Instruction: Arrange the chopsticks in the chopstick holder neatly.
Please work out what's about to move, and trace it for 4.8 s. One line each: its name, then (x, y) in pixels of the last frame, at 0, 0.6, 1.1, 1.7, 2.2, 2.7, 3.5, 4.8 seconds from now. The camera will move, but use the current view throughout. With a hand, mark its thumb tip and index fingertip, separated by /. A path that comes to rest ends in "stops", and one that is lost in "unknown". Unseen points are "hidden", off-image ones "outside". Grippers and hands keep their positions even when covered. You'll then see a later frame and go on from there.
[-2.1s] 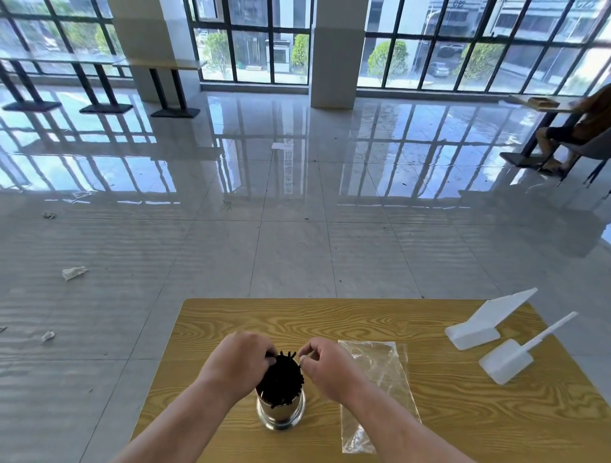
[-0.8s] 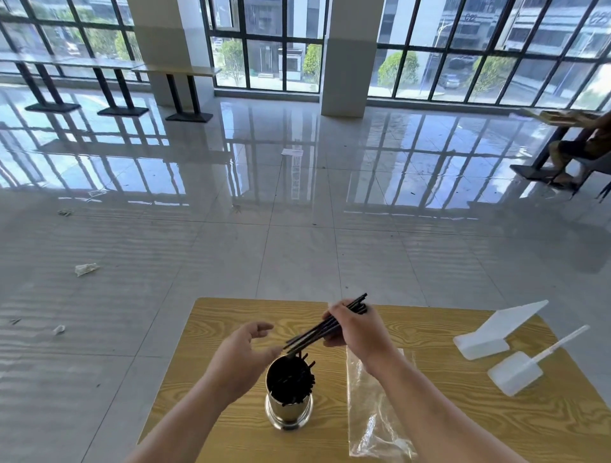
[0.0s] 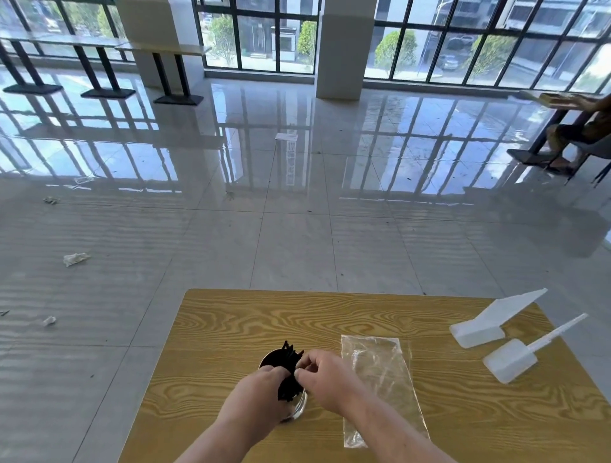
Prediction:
pair of black chopsticks: hidden hidden (268, 313) (313, 321) hidden hidden hidden hidden
bundle of black chopsticks: hidden hidden hidden hidden hidden hidden (270, 346) (290, 343)
left hand: (296, 399)/(293, 376) (272, 365)/(278, 367) (246, 302)/(250, 299) (264, 350)/(262, 343) (296, 408)/(286, 366) (281, 377)/(284, 372) (268, 333)/(272, 335) (287, 301)/(267, 266)
right hand: (298, 373)/(297, 375) (306, 364)/(302, 370) (323, 345)/(317, 354) (315, 298)/(306, 323) (304, 351)/(307, 347) (305, 375)/(299, 374) (295, 373)/(289, 371) (275, 328)/(267, 340)

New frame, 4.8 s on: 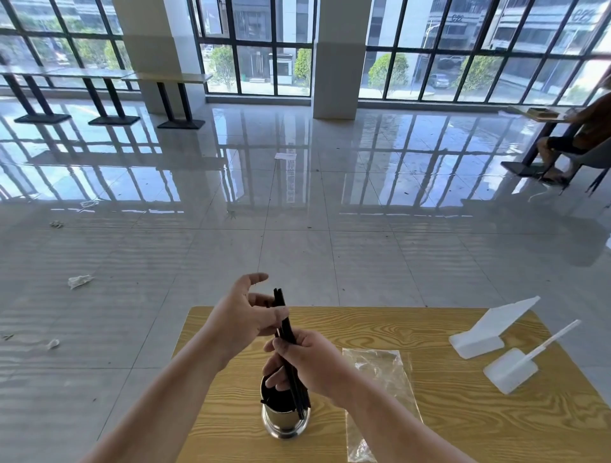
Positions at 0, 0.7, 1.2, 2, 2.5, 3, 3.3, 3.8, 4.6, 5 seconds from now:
bundle of black chopsticks: (290, 353) (295, 360) (292, 365) (297, 354) (335, 346) (321, 339) (332, 332) (318, 328) hidden hidden
left hand: (286, 313)/(268, 281) (299, 322)/(298, 338) (296, 326)/(297, 343) (296, 320)/(300, 333) (279, 295)/(281, 293) (299, 353)/(323, 332) (299, 345)/(301, 316) (314, 336)/(294, 298) (313, 357)/(296, 320) (368, 367)/(352, 327)
right hand: (276, 339)/(268, 351) (279, 337)/(262, 349) (275, 342)/(259, 354) (281, 340)/(266, 354) (322, 335)/(307, 341) (315, 315)/(303, 325) (325, 303)/(319, 311) (306, 313)/(295, 336) (291, 369)/(290, 346) (361, 370)/(369, 341)

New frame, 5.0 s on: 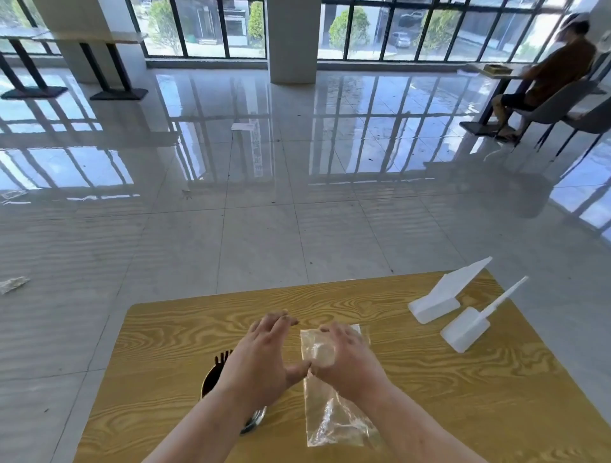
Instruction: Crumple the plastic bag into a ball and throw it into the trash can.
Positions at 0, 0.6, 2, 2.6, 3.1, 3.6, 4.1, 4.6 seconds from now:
clear plastic bag: (339, 387) (342, 377) (341, 363) (348, 368) (451, 412) outside outside outside
left hand: (313, 360)/(297, 315) (342, 399)/(324, 357) (355, 344)/(354, 337) (347, 371)/(352, 348) (459, 429)/(414, 378) outside/(532, 436) outside outside
right hand: (310, 360)/(320, 325) (345, 382)/(354, 349) (349, 372)/(333, 354) (380, 361)/(355, 362) (455, 427)/(461, 402) outside outside outside

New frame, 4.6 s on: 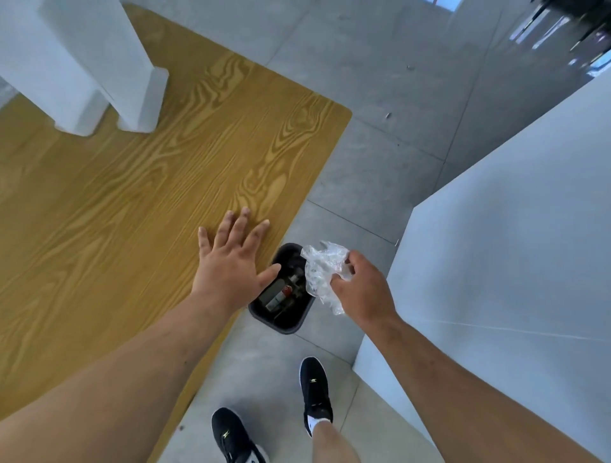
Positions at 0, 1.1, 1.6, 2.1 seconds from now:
clear plastic bag: (327, 273) (293, 280) (292, 281) (297, 275)
right hand: (337, 276)/(344, 274) (300, 286)/(301, 283) (292, 281)/(292, 281) (275, 292)/(290, 281)

